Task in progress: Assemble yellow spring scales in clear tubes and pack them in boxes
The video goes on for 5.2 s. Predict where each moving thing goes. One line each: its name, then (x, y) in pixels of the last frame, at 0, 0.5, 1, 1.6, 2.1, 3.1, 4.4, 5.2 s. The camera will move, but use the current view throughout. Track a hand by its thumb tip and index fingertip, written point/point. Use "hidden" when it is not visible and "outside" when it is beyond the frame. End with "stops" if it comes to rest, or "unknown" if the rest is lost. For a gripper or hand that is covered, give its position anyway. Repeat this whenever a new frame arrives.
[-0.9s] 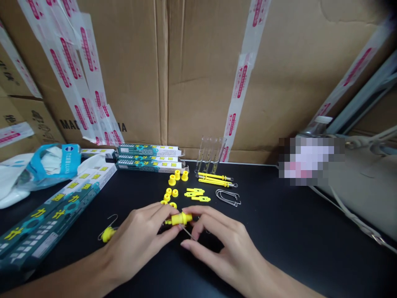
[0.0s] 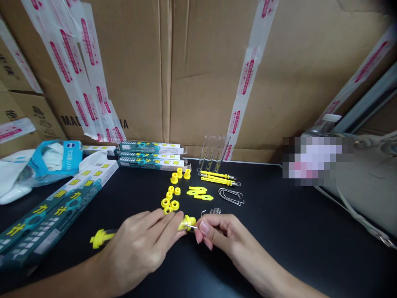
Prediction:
yellow spring scale in clear tube: (144, 232) (143, 233) (143, 232) (141, 239) (141, 237) (151, 229) (150, 231) (154, 228)
U-shaped metal wire handle: (197, 228) (197, 223) (197, 222) (196, 231) (196, 220) (188, 237) (193, 234) (196, 226)
left hand: (184, 227)/(184, 216) (177, 232)/(185, 217) (181, 236)/(186, 220) (178, 246)/(183, 234) (180, 247)/(184, 233) (188, 236)/(184, 226) (189, 236)/(181, 219) (180, 231)/(186, 215)
right hand: (195, 219)/(201, 248) (196, 220)/(209, 243) (196, 220)/(206, 240) (194, 218)/(205, 251) (196, 212)/(208, 236) (186, 236)/(179, 218) (198, 232)/(186, 231) (191, 242)/(191, 232)

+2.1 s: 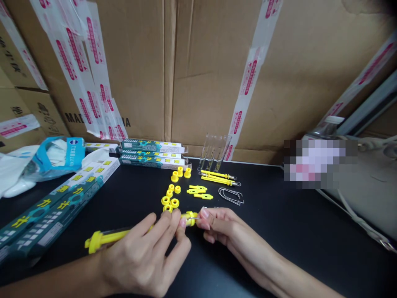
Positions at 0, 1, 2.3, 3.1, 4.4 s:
yellow spring scale in clear tube: (141, 232) (151, 225) (150, 226) (154, 224) (154, 240)
U-shaped metal wire handle: (196, 218) (187, 234) (192, 231) (195, 223) (192, 256)
left hand: (180, 243)/(183, 230) (188, 232)/(184, 223) (189, 233)/(181, 216) (180, 227)/(186, 212) outside/(176, 243)
right hand: (196, 210)/(207, 233) (185, 232)/(179, 215) (198, 229)/(186, 228) (190, 238)/(190, 229) (191, 267)/(192, 253)

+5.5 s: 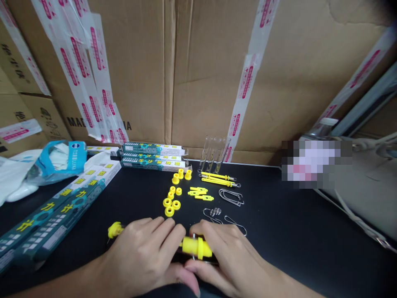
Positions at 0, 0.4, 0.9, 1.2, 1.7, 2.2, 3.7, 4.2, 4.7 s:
yellow spring scale in clear tube: (159, 239) (159, 237) (158, 235) (158, 232) (158, 232) (155, 226) (199, 195) (192, 194) (191, 193)
U-shaped metal wire handle: (200, 252) (206, 242) (186, 229) (182, 226) (180, 227) (180, 220) (214, 190) (209, 191) (207, 191)
left hand: (209, 297)/(179, 241) (204, 271)/(178, 240) (196, 247)/(187, 221) (187, 233)/(183, 229) (189, 234)/(182, 225) (190, 233)/(182, 215) (170, 203)/(173, 201) (162, 196)/(158, 199) (162, 192)/(156, 197)
right hand: (189, 273)/(191, 248) (195, 282)/(197, 216) (195, 248)/(194, 219) (192, 240)/(190, 227) (192, 240)/(203, 240) (190, 239)/(191, 220) (220, 192)/(216, 180) (215, 200)/(214, 188) (215, 199)/(215, 191)

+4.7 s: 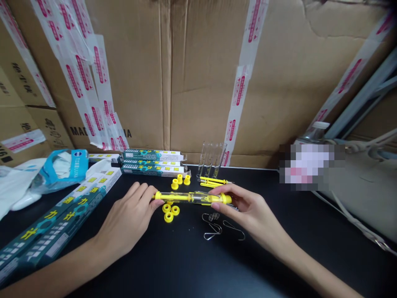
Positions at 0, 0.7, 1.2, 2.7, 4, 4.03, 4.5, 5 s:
yellow spring scale in clear tube: (190, 198) (195, 221) (188, 211) (187, 204) (201, 207) (201, 207) (210, 201) (210, 201)
U-shaped metal wire handle: (205, 196) (217, 212) (223, 200) (232, 187) (211, 199) (211, 199) (223, 192) (222, 191)
left hand: (162, 198)/(156, 203) (161, 202)/(157, 223) (164, 194)/(159, 207) (167, 219)/(158, 220) (170, 227)/(178, 211) (170, 226)/(178, 210) (175, 223)/(176, 212) (173, 222)/(177, 215)
right hand: (212, 204)/(212, 196) (213, 224)/(201, 200) (216, 202)/(221, 196) (230, 189)/(233, 184) (217, 198)/(210, 191) (217, 198)/(210, 190) (226, 192)/(218, 189) (218, 197)/(211, 188)

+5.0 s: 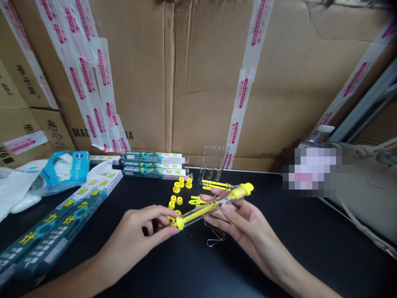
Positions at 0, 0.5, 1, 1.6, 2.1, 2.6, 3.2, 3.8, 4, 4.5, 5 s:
yellow spring scale in clear tube: (213, 206) (217, 207) (220, 203) (226, 199) (263, 173) (265, 177) (267, 182) (273, 182) (266, 183) (247, 186) (216, 198)
U-shaped metal wire handle: (226, 196) (234, 194) (235, 190) (242, 188) (281, 168) (283, 170) (290, 175) (296, 177) (287, 177) (266, 180) (235, 194)
long teal and white box: (154, 156) (154, 156) (154, 156) (152, 157) (159, 190) (164, 202) (161, 196) stops
left hand: (174, 228)/(179, 220) (175, 229)/(179, 222) (147, 156)/(146, 148) (138, 157)/(138, 149) (138, 193)/(134, 185) (139, 207)/(136, 196) (137, 203)/(133, 192) stops
right hand: (222, 203)/(214, 193) (222, 200)/(207, 198) (226, 197)/(211, 194) (234, 194)/(218, 189) (272, 169)/(258, 167) (271, 172)/(259, 172) (270, 179)/(260, 180) (274, 177)/(264, 176) (267, 181)/(256, 180) (248, 186)/(237, 180) (232, 195)/(225, 179)

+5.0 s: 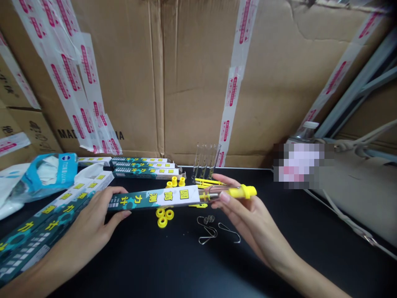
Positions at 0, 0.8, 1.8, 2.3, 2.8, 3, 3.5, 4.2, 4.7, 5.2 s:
yellow spring scale in clear tube: (206, 196) (202, 194) (204, 207) hidden hidden hidden hidden hidden hidden hidden
U-shaped metal wire handle: (224, 192) (207, 192) hidden hidden hidden hidden hidden hidden hidden hidden
long teal and white box: (153, 199) (151, 197) (154, 205) (158, 216) (161, 217) (161, 218) (160, 221) (157, 205) (154, 201) (154, 203)
left hand: (129, 206)/(126, 194) (128, 205)/(124, 194) (128, 207)/(125, 195) (130, 213)/(130, 200) (133, 214)/(134, 203) (133, 213)/(136, 204) (133, 213)/(134, 203) (131, 208)/(129, 196) (129, 205)/(125, 194) (124, 205)/(123, 193)
right hand: (220, 193)/(215, 177) (218, 193)/(212, 184) (207, 203)/(202, 213) (203, 218)/(207, 209) (210, 211)/(207, 217) (210, 213)/(207, 218) (214, 228)/(200, 219) (211, 210)/(209, 191) (213, 204)/(206, 186) (209, 205)/(209, 201)

